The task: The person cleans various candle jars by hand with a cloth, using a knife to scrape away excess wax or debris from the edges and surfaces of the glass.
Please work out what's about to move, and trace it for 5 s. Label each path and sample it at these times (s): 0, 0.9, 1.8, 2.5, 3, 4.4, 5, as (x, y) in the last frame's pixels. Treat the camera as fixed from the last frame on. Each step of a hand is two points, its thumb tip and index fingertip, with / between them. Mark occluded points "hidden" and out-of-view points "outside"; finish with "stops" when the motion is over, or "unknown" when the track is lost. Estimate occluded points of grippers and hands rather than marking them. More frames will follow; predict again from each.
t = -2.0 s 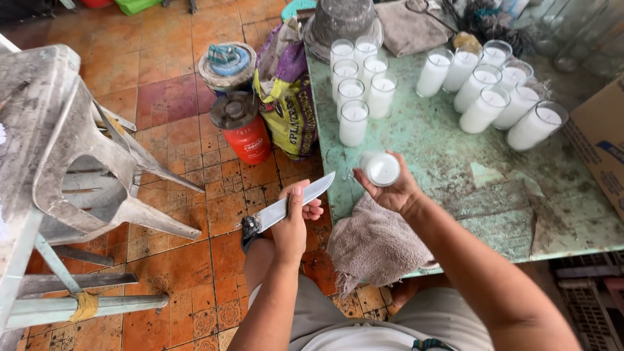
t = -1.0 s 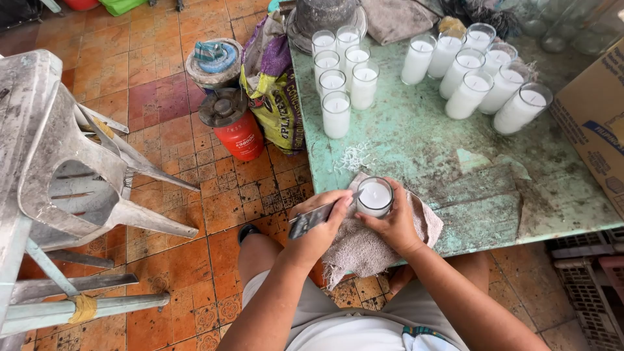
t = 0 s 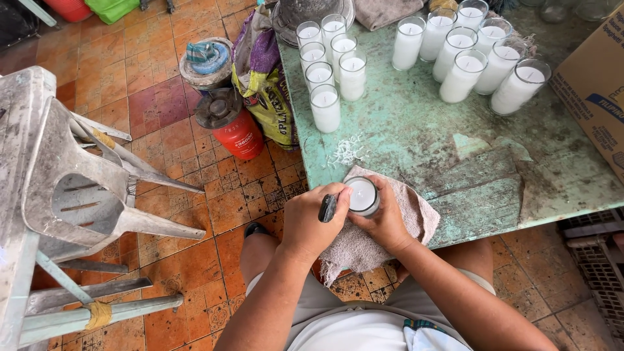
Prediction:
white candle in glass jar: (360, 197) (345, 170) (359, 198) (363, 196) (367, 173) (373, 207) (377, 211)
knife with black end: (331, 205) (234, 222) (268, 219) (266, 218) (244, 219) (286, 223) (324, 221)
left hand: (349, 189)/(345, 191) (243, 206)/(257, 195) (280, 205)/(290, 195) (276, 204)/(288, 194) (249, 203)/(261, 191) (304, 208)/(306, 194) (340, 206)/(352, 200)
right hand: (345, 214)/(366, 180) (357, 147)/(339, 161) (348, 218)/(357, 183) (354, 215)/(361, 183) (373, 175)/(351, 161) (356, 224)/(367, 188) (357, 230)/(375, 189)

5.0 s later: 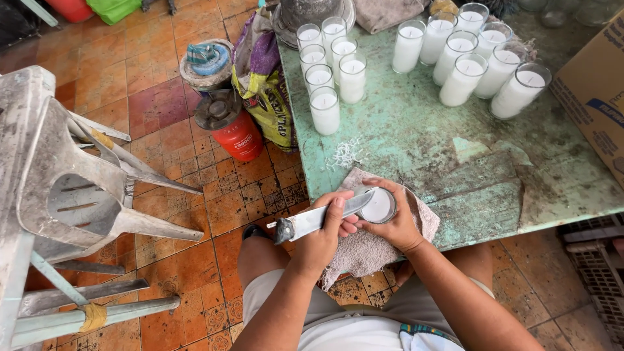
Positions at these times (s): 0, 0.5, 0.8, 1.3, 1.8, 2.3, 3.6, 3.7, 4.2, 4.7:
white candle in glass jar: (375, 207) (378, 205) (378, 193) (375, 191) (380, 199) (377, 196) (375, 190) (375, 191) (371, 195) (371, 195)
knife with black end: (324, 214) (339, 218) (322, 212) (317, 192) (329, 198) (330, 198) (302, 172) (313, 175) (314, 176) (306, 197)
left hand: (339, 200)/(351, 194) (354, 200)/(363, 193) (346, 200)/(349, 186) (340, 181)/(344, 179) (345, 184)/(354, 183) (343, 184)/(354, 182) (318, 159)/(325, 155) (332, 163)/(332, 158) (345, 165)/(343, 157) (338, 188)/(338, 171)
right hand: (355, 225)/(373, 185) (357, 224)/(376, 184) (358, 214)/(373, 172) (362, 215)/(379, 163) (362, 219)/(384, 181) (361, 214)/(384, 179) (357, 212)/(379, 175) (359, 211)/(380, 175) (355, 162)/(350, 148) (388, 139)/(376, 127)

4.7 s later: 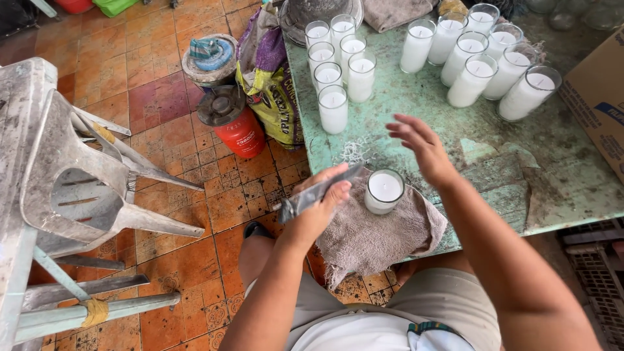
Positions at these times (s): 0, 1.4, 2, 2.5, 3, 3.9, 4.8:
white candle in glass jar: (383, 192) (386, 193) (392, 201) (385, 195) (375, 185) (405, 282) (395, 224)
knife with black end: (318, 192) (365, 218) (364, 207) (303, 184) (273, 194) (241, 208) (267, 219)
left hand: (351, 184)/(351, 166) (381, 194)/(384, 188) (382, 194)/(388, 190) (312, 173)/(317, 162) (281, 178)/(285, 167) (249, 194)/(258, 183) (279, 208)/(288, 197)
right hand: (400, 135)/(388, 122) (369, 217)/(384, 177) (388, 228)/(374, 181) (384, 201)/(370, 173) (357, 207)/(365, 166) (393, 306)/(398, 229) (376, 246)/(390, 199)

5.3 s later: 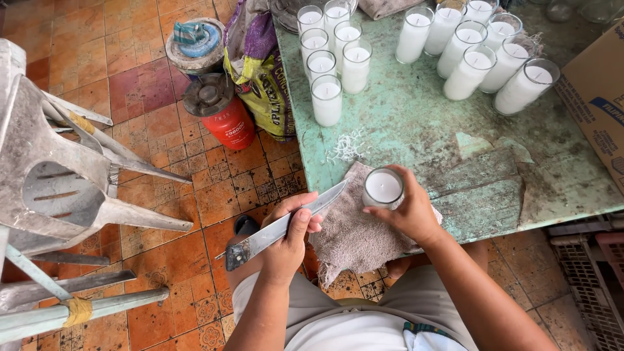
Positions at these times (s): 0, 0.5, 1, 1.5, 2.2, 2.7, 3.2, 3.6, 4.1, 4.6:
white candle in glass jar: (382, 191) (383, 190) (383, 189) (400, 194) (419, 283) (419, 256) (402, 262) (406, 265) (409, 234) (421, 209)
knife with black end: (285, 225) (282, 224) (251, 209) (252, 182) (472, 175) stops
pinkish-beige cloth: (363, 224) (363, 224) (363, 224) (363, 224) (363, 224) (363, 224) (387, 216) (412, 221) (389, 213) (371, 230)
left hand: (304, 210)/(311, 194) (299, 208)/(307, 193) (259, 194)/(270, 182) (270, 171)/(272, 156) (389, 172)/(391, 161) (320, 223)/(315, 221) (346, 194)/(351, 192) (405, 234)/(405, 222) (387, 203)/(382, 202) (386, 188)/(381, 196)
right hand: (366, 211)/(389, 167) (378, 208)/(387, 175) (523, 178)/(523, 181) (383, 216)/(393, 171) (412, 331)/(410, 258) (392, 286)/(406, 230) (412, 293)/(388, 246) (408, 279)/(393, 243) (437, 214)/(401, 228) (441, 234)/(433, 183)

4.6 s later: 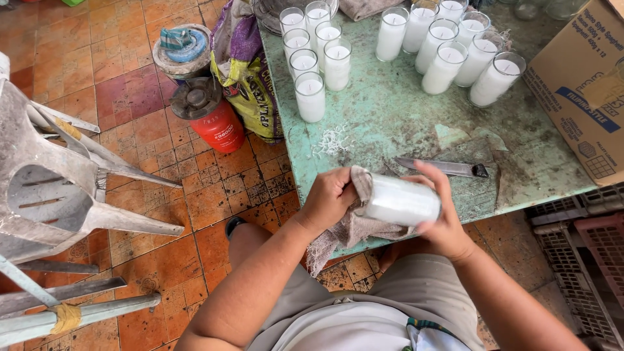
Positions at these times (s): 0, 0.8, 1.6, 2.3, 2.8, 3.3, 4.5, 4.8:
white candle in glass jar: (398, 201) (394, 198) (396, 212) (395, 236) (408, 195) (404, 208) (394, 204) (373, 215)
pinkish-beige cloth: (351, 220) (349, 221) (352, 211) (367, 214) (355, 212) (370, 215) (351, 231) (356, 233)
left hand: (366, 183)/(361, 191) (361, 182)/(355, 184) (363, 189)/(357, 191) (380, 202)/(378, 201) (348, 191)/(350, 193) (373, 222)/(376, 222) (331, 221)/(338, 221) (349, 239)/(353, 235)
right hand: (416, 222)/(408, 177) (451, 171)/(390, 175) (415, 194)/(384, 205) (396, 272)/(371, 223) (385, 207)/(421, 165) (385, 211)/(414, 176) (382, 211)/(387, 184) (364, 220)/(361, 200)

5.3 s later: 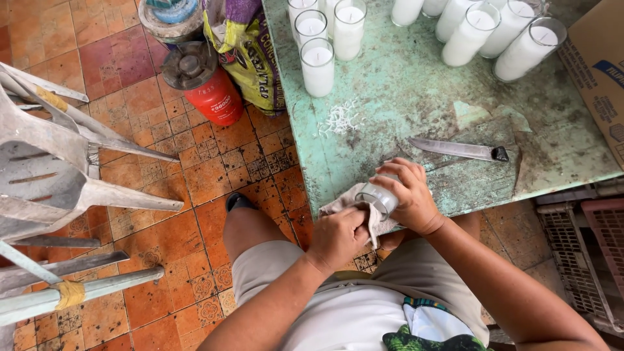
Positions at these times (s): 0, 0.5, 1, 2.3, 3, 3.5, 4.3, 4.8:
white candle in glass jar: (382, 194) (376, 191) (380, 190) (375, 184) (361, 180) (363, 181) (366, 179) (393, 118)
pinkish-beige cloth: (361, 211) (361, 216) (345, 199) (352, 198) (361, 207) (352, 203) (343, 196) (371, 191)
left hand: (359, 221)/(365, 222) (357, 219)/(364, 218) (359, 223)/(362, 221) (347, 206)/(351, 211) (338, 204)/(339, 204) (341, 204)/(340, 206) (349, 200)/(358, 194) (340, 181)/(344, 176)
right hand: (370, 198)/(371, 180) (373, 203)/(366, 175) (386, 208)/(364, 178) (384, 201)/(359, 172) (366, 201)/(352, 162) (362, 202)/(350, 159) (372, 200)/(351, 168) (375, 144)/(389, 93)

